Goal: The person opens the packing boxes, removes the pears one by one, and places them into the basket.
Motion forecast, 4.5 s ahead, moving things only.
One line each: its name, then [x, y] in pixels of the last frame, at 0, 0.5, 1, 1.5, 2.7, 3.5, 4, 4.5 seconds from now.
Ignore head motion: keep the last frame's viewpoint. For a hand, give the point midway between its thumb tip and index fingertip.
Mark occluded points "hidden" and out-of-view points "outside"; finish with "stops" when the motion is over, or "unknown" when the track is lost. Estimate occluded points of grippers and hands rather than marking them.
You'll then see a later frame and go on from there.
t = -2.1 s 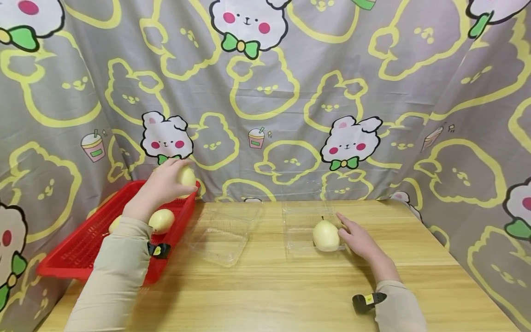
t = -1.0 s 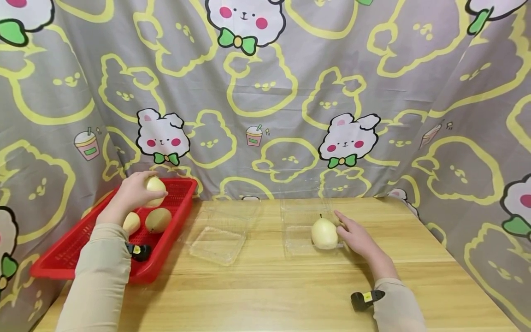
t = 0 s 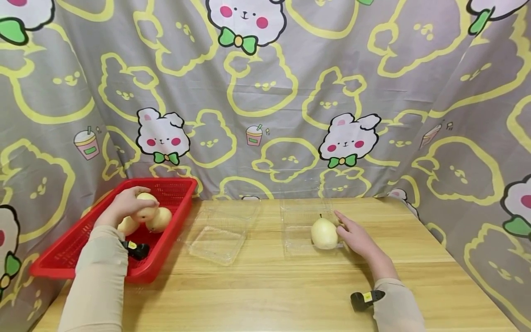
pale yellow pear: [145, 207] [146, 217] [149, 224] [151, 226] stops
left hand: [152, 198] [154, 208] [159, 217] [162, 222] [162, 219] [152, 205] [147, 198] [141, 186]

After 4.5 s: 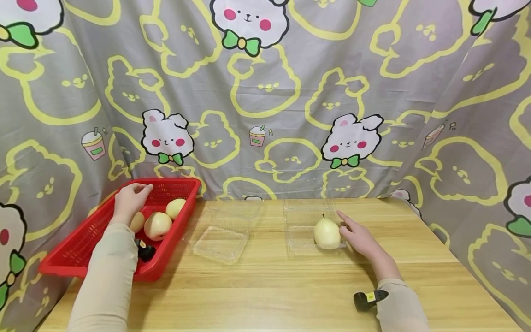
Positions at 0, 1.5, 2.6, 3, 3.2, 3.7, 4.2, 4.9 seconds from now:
left hand: [146, 186] [197, 165] [270, 179] [285, 184] [296, 186] [315, 200] [331, 220] [335, 228]

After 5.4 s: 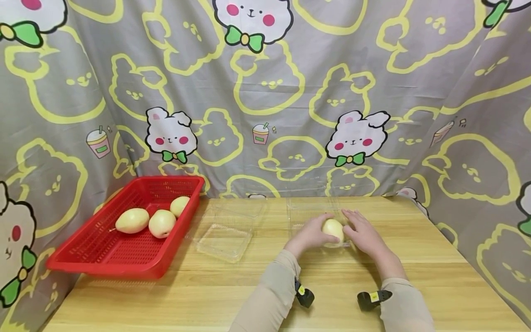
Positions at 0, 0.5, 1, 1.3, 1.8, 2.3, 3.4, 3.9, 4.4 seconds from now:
pale yellow pear with stem: [332, 232] [329, 232] [328, 230] [327, 228] [323, 219] [313, 204] [287, 190] [275, 188] [263, 184]
left hand: [339, 229] [335, 229] [334, 229] [333, 226] [329, 215] [317, 201] [289, 186] [278, 183] [265, 180]

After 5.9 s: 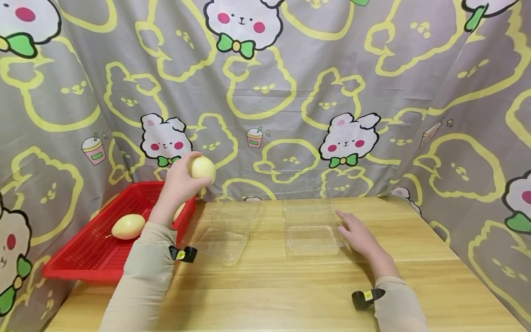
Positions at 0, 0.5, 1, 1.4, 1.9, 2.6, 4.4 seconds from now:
pale yellow pear with stem: [202, 171] [179, 174] [158, 183] [146, 191] [140, 197] [138, 203] hidden
left hand: [202, 166] [180, 168] [159, 178] [147, 184] [141, 189] [137, 195] unknown

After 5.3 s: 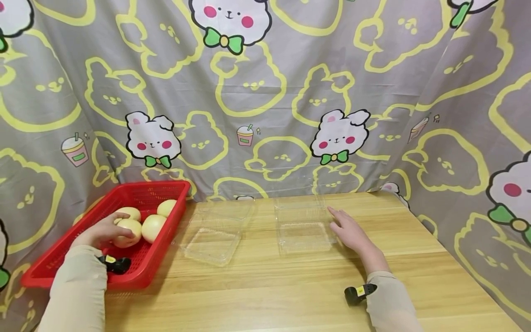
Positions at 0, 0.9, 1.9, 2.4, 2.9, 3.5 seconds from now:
left hand: [128, 226] [130, 230] [123, 225] [113, 221] [108, 214] [120, 195]

